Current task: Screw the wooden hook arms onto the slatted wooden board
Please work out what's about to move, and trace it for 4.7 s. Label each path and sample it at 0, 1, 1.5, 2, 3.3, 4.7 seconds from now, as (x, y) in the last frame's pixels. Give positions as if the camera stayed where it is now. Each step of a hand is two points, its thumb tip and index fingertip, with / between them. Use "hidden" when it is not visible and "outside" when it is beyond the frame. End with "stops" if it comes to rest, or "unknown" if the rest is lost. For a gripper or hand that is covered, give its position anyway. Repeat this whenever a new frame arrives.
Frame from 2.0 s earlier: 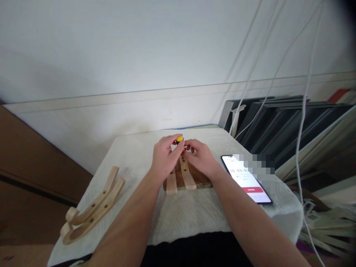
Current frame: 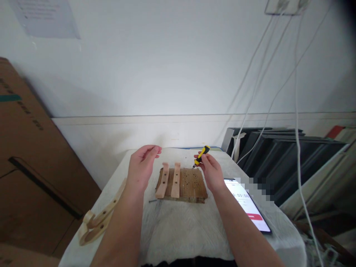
yellow and black screwdriver: (201, 156) (126, 199) (145, 197) hidden (225, 187) hidden
curved wooden hook arm: (100, 225) (100, 225) (111, 212) (209, 180) (199, 179) (199, 179)
left hand: (158, 148)/(160, 149) (78, 244)/(74, 232) (80, 227)/(83, 214) (195, 162)/(201, 158) (148, 163)/(155, 159) (150, 187)/(153, 189)
right hand: (203, 155)/(198, 156) (123, 195)/(119, 194) (143, 191)/(142, 183) unknown

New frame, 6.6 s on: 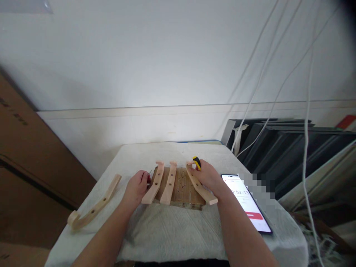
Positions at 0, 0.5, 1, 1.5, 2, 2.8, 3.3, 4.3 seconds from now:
yellow and black screwdriver: (197, 164) (198, 160) (196, 161) (206, 158) (198, 159) stops
small metal screw: (150, 172) (151, 174) (169, 155) (193, 160) (191, 159) hidden hidden hidden
left hand: (148, 173)/(149, 180) (149, 173)/(152, 180) (166, 154)/(164, 162) (192, 163)/(187, 170) (185, 169)/(186, 172) (187, 169)/(188, 173) (188, 170)/(188, 173) (194, 172)/(191, 175)
right hand: (191, 167)/(195, 168) (193, 166)/(194, 165) (193, 167)/(192, 165) (199, 160)/(199, 162) (193, 162)/(191, 158) (196, 164)/(190, 159) stops

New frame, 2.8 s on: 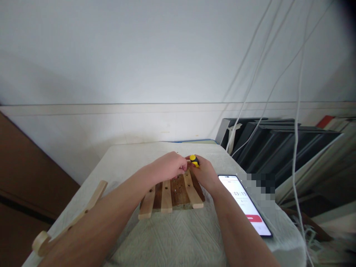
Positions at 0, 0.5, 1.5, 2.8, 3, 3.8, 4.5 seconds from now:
left hand: (183, 172)/(184, 176) (184, 172)/(184, 176) (190, 174)/(187, 177) (192, 168)/(188, 176) (192, 170)/(187, 177) (187, 172)/(188, 179) (187, 172)/(190, 175)
right hand: (192, 165)/(185, 161) (193, 165)/(185, 158) (192, 165)/(186, 161) (190, 163)/(184, 163) (190, 165)/(187, 169) stops

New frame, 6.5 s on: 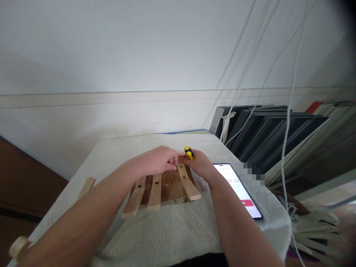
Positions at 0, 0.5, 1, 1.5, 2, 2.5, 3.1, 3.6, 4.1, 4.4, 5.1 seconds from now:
yellow and black screwdriver: (189, 153) (199, 149) (205, 145) (199, 143) (190, 143) stops
left hand: (175, 169)/(176, 170) (174, 163)/(185, 161) (172, 153)/(178, 158) (173, 150)/(176, 152) (188, 205)/(184, 199) (191, 209)/(189, 200) (191, 209)/(189, 199) (180, 163)/(177, 165) (187, 143)/(182, 139) (187, 143)/(183, 140) (190, 148)/(190, 145)
right hand: (182, 159)/(184, 160) (189, 155)/(190, 154) (202, 139)/(197, 147) (194, 144)/(193, 141) (185, 146)/(184, 143) (182, 148)/(182, 145) (182, 149)/(181, 147) (183, 149)/(182, 147) (181, 151)/(186, 155) stops

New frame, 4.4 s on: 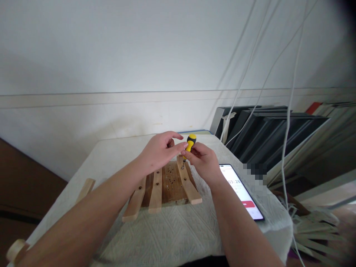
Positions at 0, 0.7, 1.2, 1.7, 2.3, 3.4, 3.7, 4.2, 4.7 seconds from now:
yellow and black screwdriver: (190, 145) (189, 145) (189, 144) (187, 145) (182, 146) (184, 147) stops
left hand: (188, 144)/(184, 140) (191, 149)/(190, 146) (189, 149)/(188, 151) (190, 150)/(187, 149) (188, 146)/(183, 147) (185, 146)/(189, 139) (187, 145)/(186, 141) stops

